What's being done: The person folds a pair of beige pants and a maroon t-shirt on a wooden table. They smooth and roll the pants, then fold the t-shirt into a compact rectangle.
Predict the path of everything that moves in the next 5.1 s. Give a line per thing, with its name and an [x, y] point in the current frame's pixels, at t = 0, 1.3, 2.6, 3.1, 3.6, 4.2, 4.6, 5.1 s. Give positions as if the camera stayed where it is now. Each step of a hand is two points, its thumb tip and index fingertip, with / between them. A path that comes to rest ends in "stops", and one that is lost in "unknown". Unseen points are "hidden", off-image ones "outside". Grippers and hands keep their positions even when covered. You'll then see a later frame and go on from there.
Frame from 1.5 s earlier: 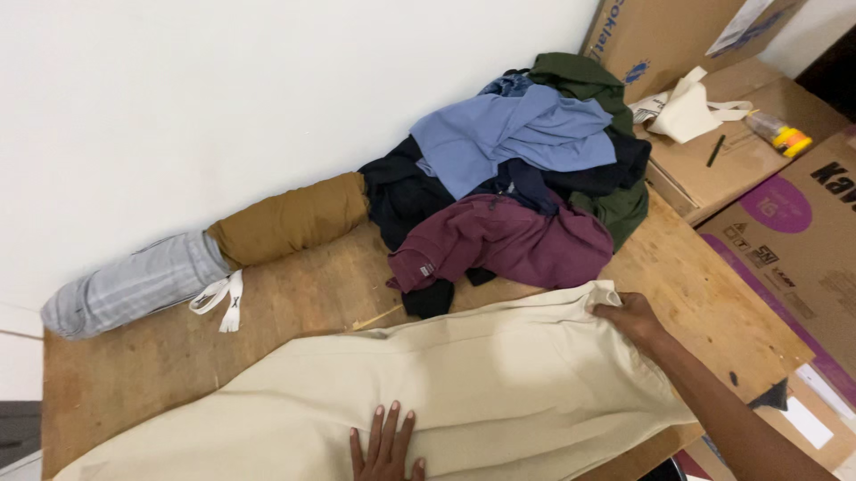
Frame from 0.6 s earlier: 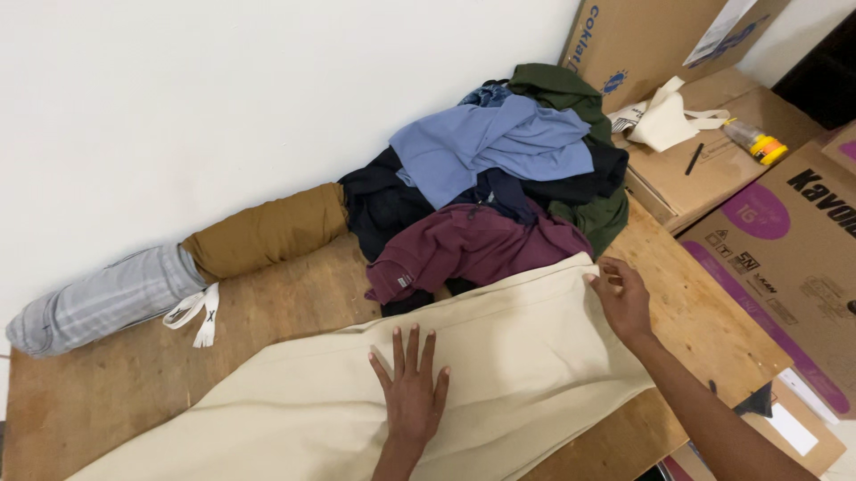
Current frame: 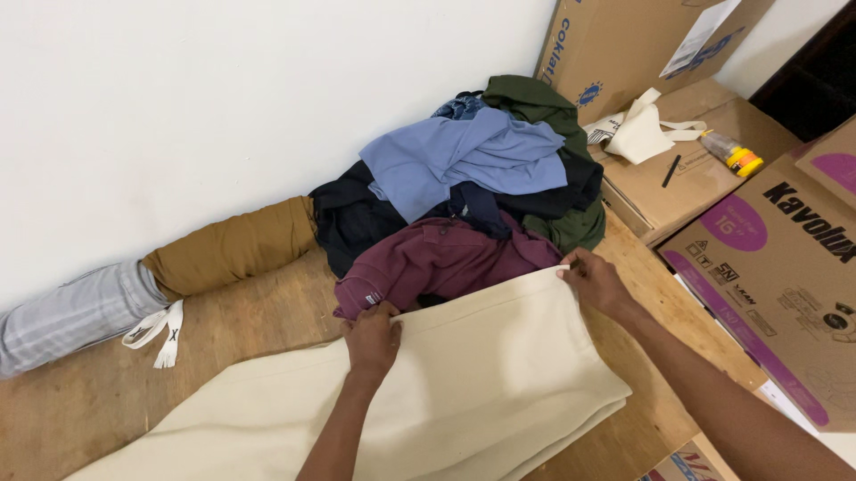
beige pants: [341, 414] [303, 431] [310, 438] [306, 452] stops
left hand: [398, 325]/[395, 314] [476, 477]/[480, 469] outside/[438, 380] [415, 428]/[388, 384] [353, 407]/[315, 376] [339, 454]/[311, 419] [307, 468]/[281, 436] [305, 467]/[279, 436]
right hand: [557, 272]/[566, 268] [613, 373]/[623, 377] [462, 409]/[456, 363] [496, 340]/[503, 298] [503, 295]/[513, 258] [462, 359]/[462, 321] [401, 420]/[396, 377] [486, 355]/[487, 321]

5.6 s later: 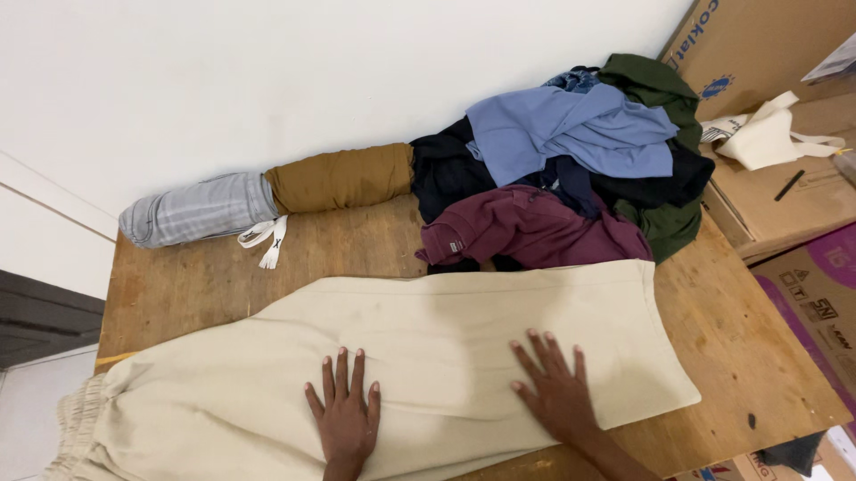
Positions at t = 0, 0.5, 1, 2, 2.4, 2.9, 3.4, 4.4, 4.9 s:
left hand: [374, 385]/[358, 352] [374, 385]/[359, 352] [375, 383]/[359, 351] [376, 384]/[359, 351] [375, 383]/[354, 353] [374, 384]/[354, 353] [375, 384]/[354, 354] [375, 394]/[350, 359] [339, 347]/[330, 311]
right hand: [514, 382]/[518, 340] [471, 382]/[468, 346] [646, 332]/[670, 302] [425, 385]/[426, 344] [557, 322]/[563, 293] [461, 348]/[454, 315] [430, 344]/[433, 307] [426, 318]/[435, 283] [464, 360]/[470, 318]

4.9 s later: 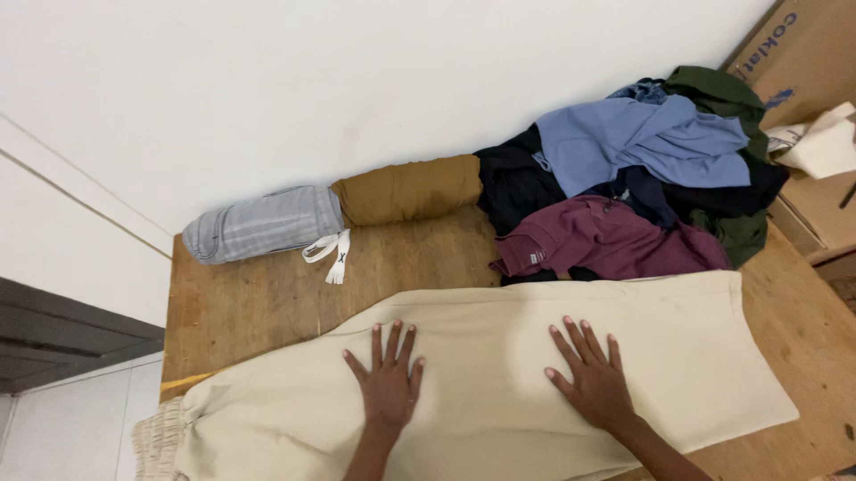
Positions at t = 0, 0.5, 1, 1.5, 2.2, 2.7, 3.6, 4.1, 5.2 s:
left hand: [424, 362]/[413, 324] [497, 380]/[497, 342] [480, 421]/[471, 377] outside/[544, 471] [544, 466]/[548, 453] outside [408, 423]/[394, 387] [285, 430]/[261, 400] [368, 392]/[337, 365]
right hand: [550, 373]/[554, 329] [507, 384]/[508, 350] [601, 381]/[616, 351] [542, 402]/[549, 354] [527, 379]/[527, 333] [529, 375]/[530, 334] [543, 357]/[560, 320] [573, 318]/[596, 282] [450, 405]/[451, 359]

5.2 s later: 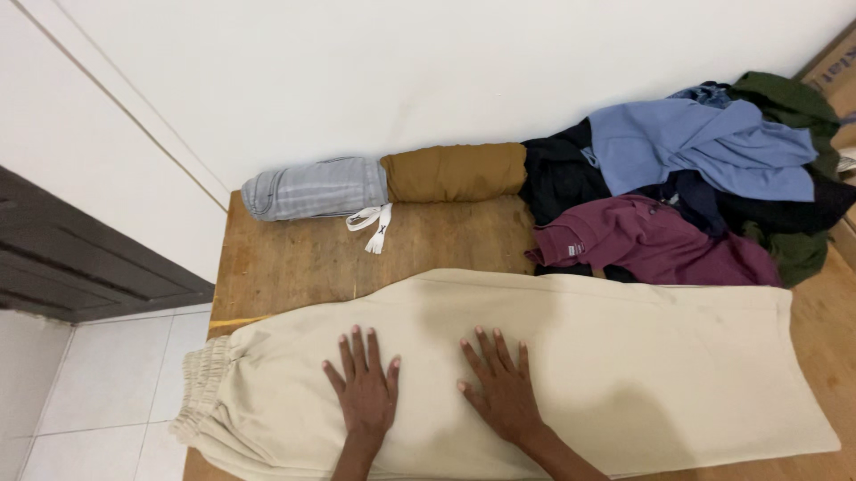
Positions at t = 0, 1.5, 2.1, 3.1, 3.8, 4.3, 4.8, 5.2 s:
left hand: [392, 358]/[366, 329] [200, 400]/[195, 407] [172, 414]/[175, 420] [173, 424]/[183, 419] [205, 420]/[204, 434] [214, 399]/[182, 378] [312, 382]/[280, 345] [305, 374]/[270, 345]
right hand: [468, 383]/[475, 339] [439, 457]/[437, 448] [441, 480]/[435, 474] outside [438, 480]/[434, 476] [420, 463]/[421, 458] [418, 356]/[419, 296] [481, 313]/[497, 269]

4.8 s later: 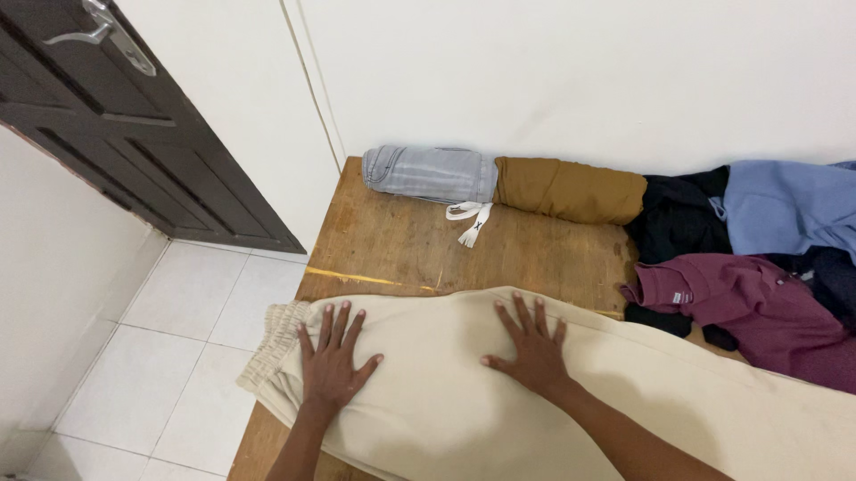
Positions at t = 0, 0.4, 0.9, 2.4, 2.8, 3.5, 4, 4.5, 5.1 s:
beige pants: [535, 394] [535, 394] [535, 394] [539, 408] [540, 405] [540, 405] [540, 405] [559, 396] [572, 387]
left hand: [379, 353]/[361, 309] [373, 344]/[350, 306] [459, 357]/[452, 318] [466, 314]/[461, 289] [493, 360]/[497, 326] [558, 418]/[557, 376] outside/[756, 459] outside/[800, 471] [848, 463]/[820, 441]
right hand: [483, 362]/[499, 305] [556, 340]/[584, 302] [552, 356]/[568, 318] [672, 346]/[680, 353] [720, 414]/[756, 396] [751, 467]/[791, 446] outside outside outside/[855, 464]

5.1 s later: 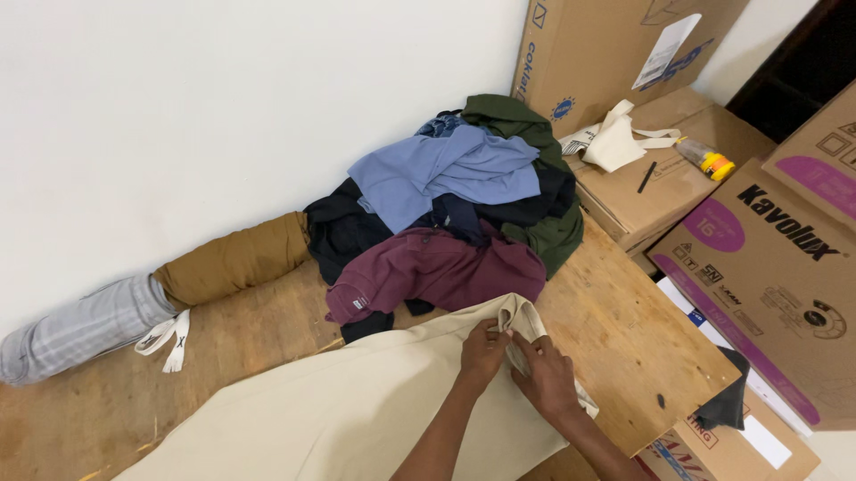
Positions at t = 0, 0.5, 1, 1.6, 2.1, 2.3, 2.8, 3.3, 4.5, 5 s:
beige pants: [332, 421] [337, 420] [333, 419] [335, 416] [330, 413] [332, 417] [329, 430] [321, 431] [315, 433] [312, 429]
left hand: [510, 332]/[501, 323] [518, 338]/[517, 329] [514, 341]/[511, 334] [482, 315]/[476, 311] [470, 313]/[463, 312] [479, 340]/[475, 325] [486, 387]/[486, 367] [461, 341]/[458, 345] [459, 339]/[436, 341] [453, 333]/[437, 321]
right hand: [516, 375]/[514, 328] [534, 345]/[549, 316] [535, 352]/[546, 319] [509, 396]/[500, 351] [500, 417]/[498, 378] [529, 372]/[532, 360] [504, 371]/[505, 343] [465, 397]/[469, 351] [490, 476]/[485, 378] [487, 468]/[484, 396]

